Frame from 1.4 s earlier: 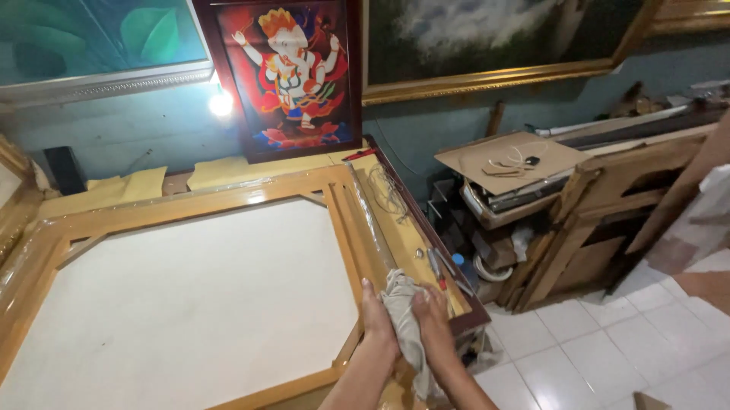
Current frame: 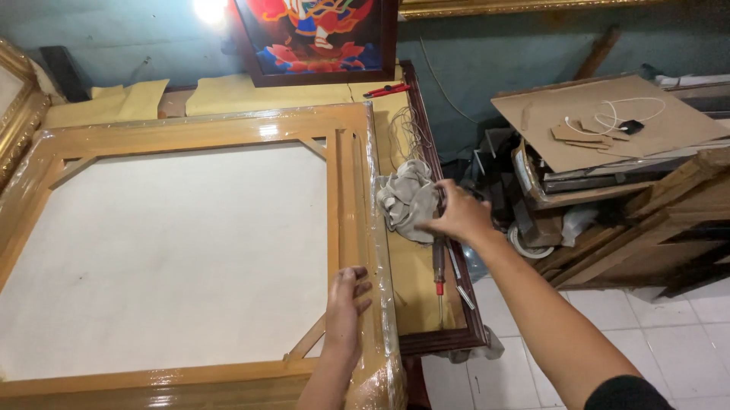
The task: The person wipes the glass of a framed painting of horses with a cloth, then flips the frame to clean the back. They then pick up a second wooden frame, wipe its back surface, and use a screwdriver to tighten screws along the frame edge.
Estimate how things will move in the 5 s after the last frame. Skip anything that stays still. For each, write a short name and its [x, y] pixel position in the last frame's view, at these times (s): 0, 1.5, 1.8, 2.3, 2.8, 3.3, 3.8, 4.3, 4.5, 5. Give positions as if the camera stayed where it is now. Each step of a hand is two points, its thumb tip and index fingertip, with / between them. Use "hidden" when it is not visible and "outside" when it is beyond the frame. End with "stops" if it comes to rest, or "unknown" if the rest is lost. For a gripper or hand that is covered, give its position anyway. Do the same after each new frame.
screwdriver with clear handle and red collar: [439, 273] [439, 273] [439, 273] [439, 273] [439, 273] [439, 273] [439, 273] [430, 278] [428, 276] [410, 217]
small metal hanger with screw: hidden [393, 252] [365, 314] [350, 298] [363, 284] [376, 280] [379, 280] [368, 264] [370, 267] [364, 243]
left hand: [347, 271]/[366, 273] [336, 307]/[349, 304] [361, 311]/[369, 311] [360, 301]/[352, 304] [364, 292]/[358, 283] [374, 292]/[371, 281] [376, 293]/[374, 280] [364, 270]/[363, 265] [365, 273]/[366, 270] [369, 250]/[368, 248]
right hand: [419, 210]/[436, 185] [386, 258]/[389, 252] [373, 321]/[371, 311] [419, 259]/[419, 255] [393, 265]/[395, 261] [378, 280]/[380, 276] [380, 282]/[385, 274] [444, 264]/[431, 260] [445, 265]/[435, 257] [416, 240]/[415, 225]

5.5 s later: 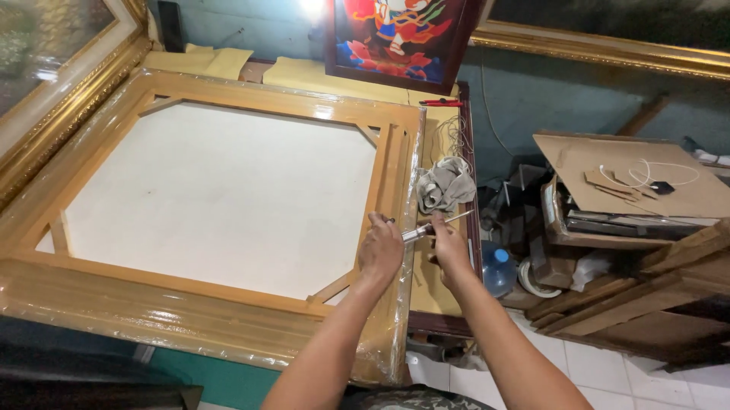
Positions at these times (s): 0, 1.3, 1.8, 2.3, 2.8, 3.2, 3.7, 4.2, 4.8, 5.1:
screwdriver with clear handle and red collar: [422, 231] [376, 231] [398, 238] [408, 228] [432, 242] [431, 247] [425, 249] [412, 240] [400, 233] [399, 230]
small metal hanger with screw: hidden hidden hidden hidden [397, 237] [405, 249] [403, 250] stops
left hand: [390, 229]/[384, 225] [363, 224]/[363, 228] [383, 226]/[381, 229] [395, 236]/[399, 240] [395, 243]/[395, 242] [400, 253]/[403, 252] stops
right hand: [434, 215]/[422, 228] [447, 219]/[438, 207] [425, 235]/[410, 219] [402, 241]/[416, 227] [449, 253]/[449, 234] [458, 253]/[453, 240] [451, 253]/[446, 241] [435, 240]/[426, 231] [420, 230]/[416, 235] [417, 228]/[415, 232]

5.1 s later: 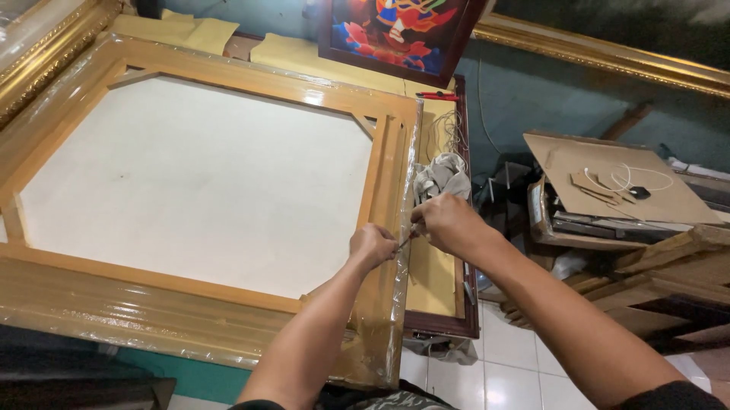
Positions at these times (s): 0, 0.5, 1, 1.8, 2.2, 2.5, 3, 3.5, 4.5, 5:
screwdriver with clear handle and red collar: [415, 230] [417, 235] [409, 240] [431, 228] [427, 232] [428, 232] [424, 232] [418, 237] stops
right hand: [419, 224]/[417, 228] [427, 236]/[422, 230] [414, 234]/[423, 229] [443, 224]/[432, 225] [439, 230]/[426, 227] [439, 231]/[426, 229] [435, 230]/[424, 228] [433, 230]/[417, 237] [421, 232]/[418, 231] [423, 236]/[415, 236]

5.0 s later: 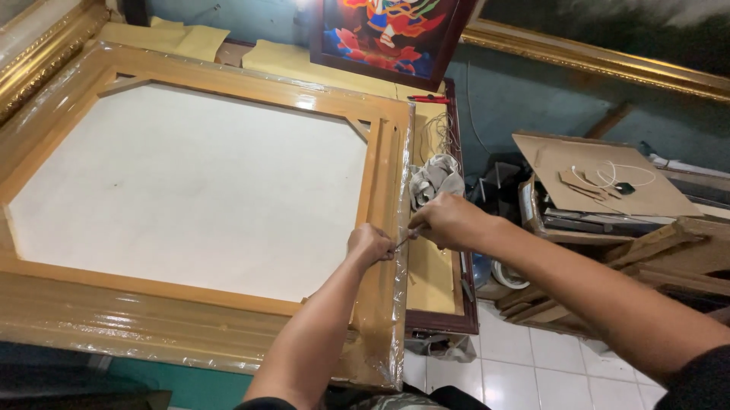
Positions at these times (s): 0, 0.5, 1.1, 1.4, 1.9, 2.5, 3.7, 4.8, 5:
right hand: [421, 231]/[413, 231] [427, 226]/[416, 221] [426, 230]/[417, 228] [430, 224]/[429, 217] [426, 224]/[428, 217] [428, 234]/[417, 228] [408, 230]/[419, 234] [419, 227]/[434, 230] [429, 233]/[417, 233]

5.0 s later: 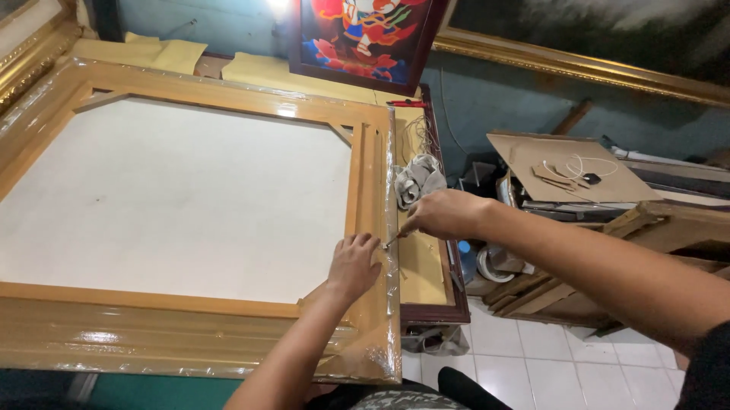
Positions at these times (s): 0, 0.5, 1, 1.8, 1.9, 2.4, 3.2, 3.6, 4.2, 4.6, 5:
screwdriver with clear handle and red collar: [405, 231] [401, 228] [404, 228] [397, 238] [402, 233] [406, 236] [401, 237] [398, 239] [394, 242] [399, 239] [400, 235]
left hand: [377, 263]/[377, 245] [381, 273]/[384, 254] stops
right hand: [418, 229]/[406, 230] [415, 225]/[408, 220] [408, 228]/[409, 221] [402, 235]/[408, 241] [400, 223]/[412, 237] [412, 226]/[420, 230] [402, 232]/[410, 249] [398, 232]/[396, 240] [399, 239]/[388, 242] [424, 245]/[406, 236] [398, 226]/[403, 236]

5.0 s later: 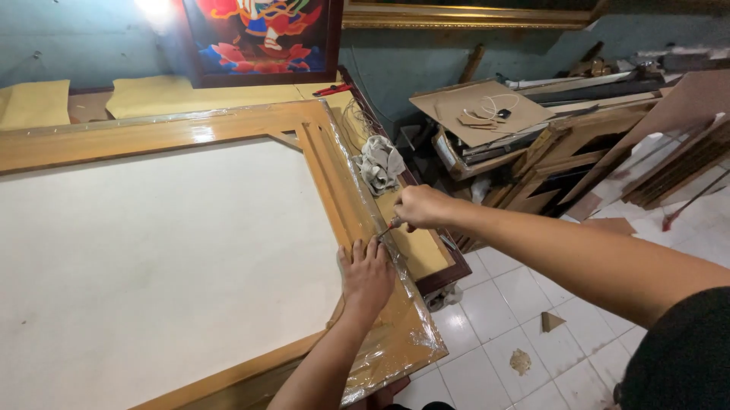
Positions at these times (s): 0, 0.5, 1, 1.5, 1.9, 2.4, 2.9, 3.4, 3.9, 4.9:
right hand: [391, 217]/[396, 223] [403, 227]/[391, 231] [404, 231]/[392, 238] [414, 225]/[400, 226] [397, 228]/[396, 225] [397, 225]/[392, 230] [395, 219]/[392, 228] [401, 227]/[391, 235] [401, 225]/[388, 223] [401, 218]/[405, 220]

